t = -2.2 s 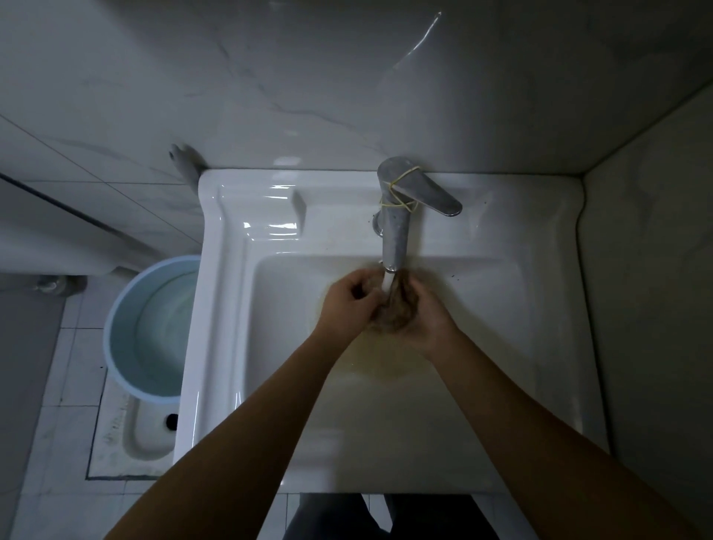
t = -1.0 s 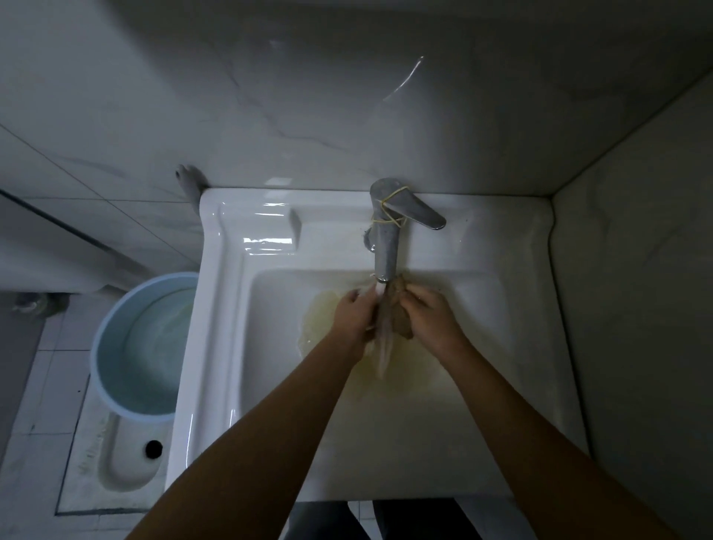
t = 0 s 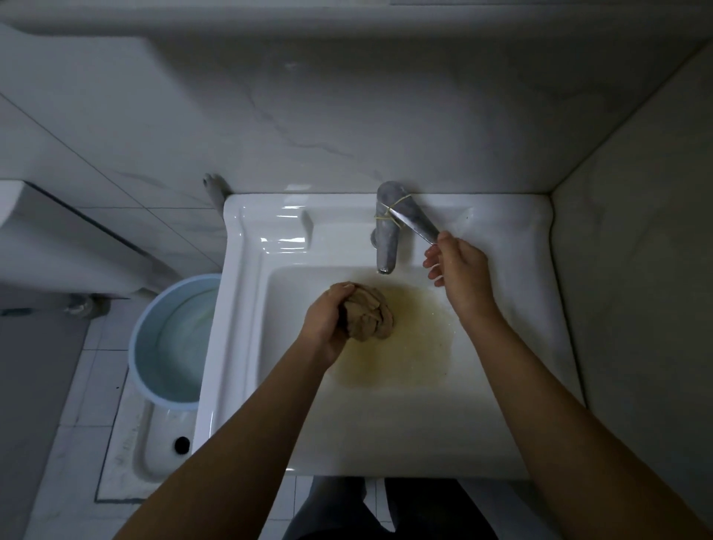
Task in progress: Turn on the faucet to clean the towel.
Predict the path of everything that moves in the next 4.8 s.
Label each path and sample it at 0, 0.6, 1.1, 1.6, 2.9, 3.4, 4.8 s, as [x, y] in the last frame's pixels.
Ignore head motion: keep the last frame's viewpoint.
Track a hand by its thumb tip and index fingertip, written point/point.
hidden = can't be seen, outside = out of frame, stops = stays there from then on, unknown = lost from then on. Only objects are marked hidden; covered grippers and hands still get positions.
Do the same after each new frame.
brown towel: [367, 313] [374, 368] [371, 329] [368, 309] [359, 329] [365, 312] [349, 329]
left hand: [353, 289]/[362, 290] [365, 307]/[364, 328] [371, 308]/[369, 323] [360, 282]/[360, 289] [333, 276]/[351, 310] [351, 294]/[355, 308] [331, 296]/[340, 301]
right hand: [442, 236]/[427, 258] [375, 303]/[360, 321] [380, 307]/[377, 306] [356, 314]/[363, 314] [353, 341]/[362, 354] [360, 316]/[364, 322] [393, 292]/[386, 283]

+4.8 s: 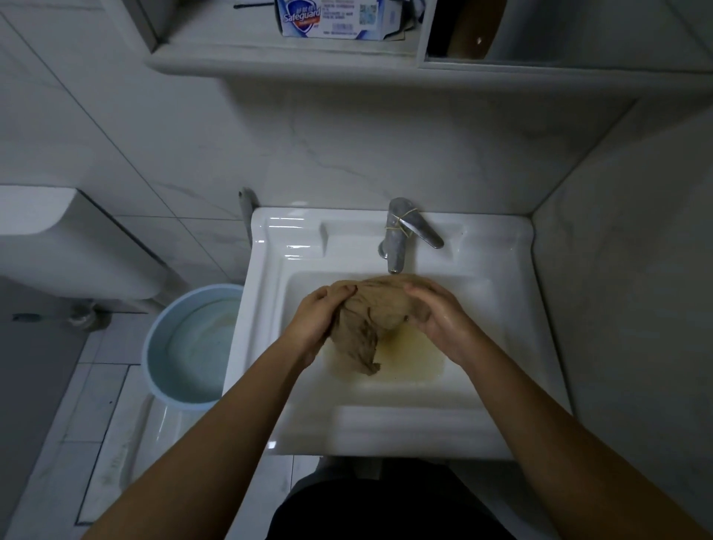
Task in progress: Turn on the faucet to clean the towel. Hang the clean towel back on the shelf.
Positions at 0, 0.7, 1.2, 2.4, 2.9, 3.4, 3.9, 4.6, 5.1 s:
brown towel: [365, 317] [358, 319] [358, 338] [329, 426] outside outside outside outside outside
left hand: [351, 287]/[357, 294] [317, 305]/[308, 313] [300, 326]/[295, 301] [291, 413]/[291, 404] outside outside outside outside outside
right hand: [404, 284]/[396, 279] [394, 303]/[402, 316] [399, 320]/[416, 302] [328, 408]/[337, 407] outside outside outside outside outside

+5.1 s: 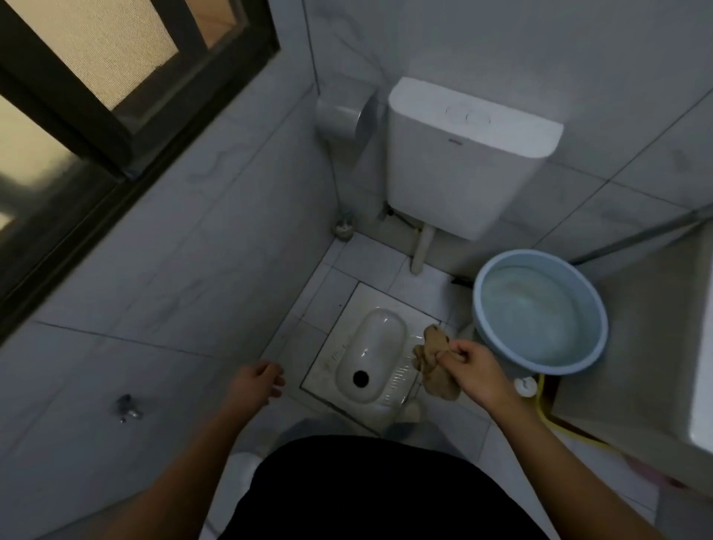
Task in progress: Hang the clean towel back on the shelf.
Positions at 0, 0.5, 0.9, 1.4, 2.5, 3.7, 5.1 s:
brown towel: [436, 363] [411, 293] [401, 193] outside hidden hidden hidden
left hand: [275, 371]/[281, 381] [270, 285]/[274, 296] [311, 160]/[318, 169] outside unknown
right hand: [439, 359]/[449, 370] [416, 287]/[421, 297] [406, 183]/[413, 192] outside unknown

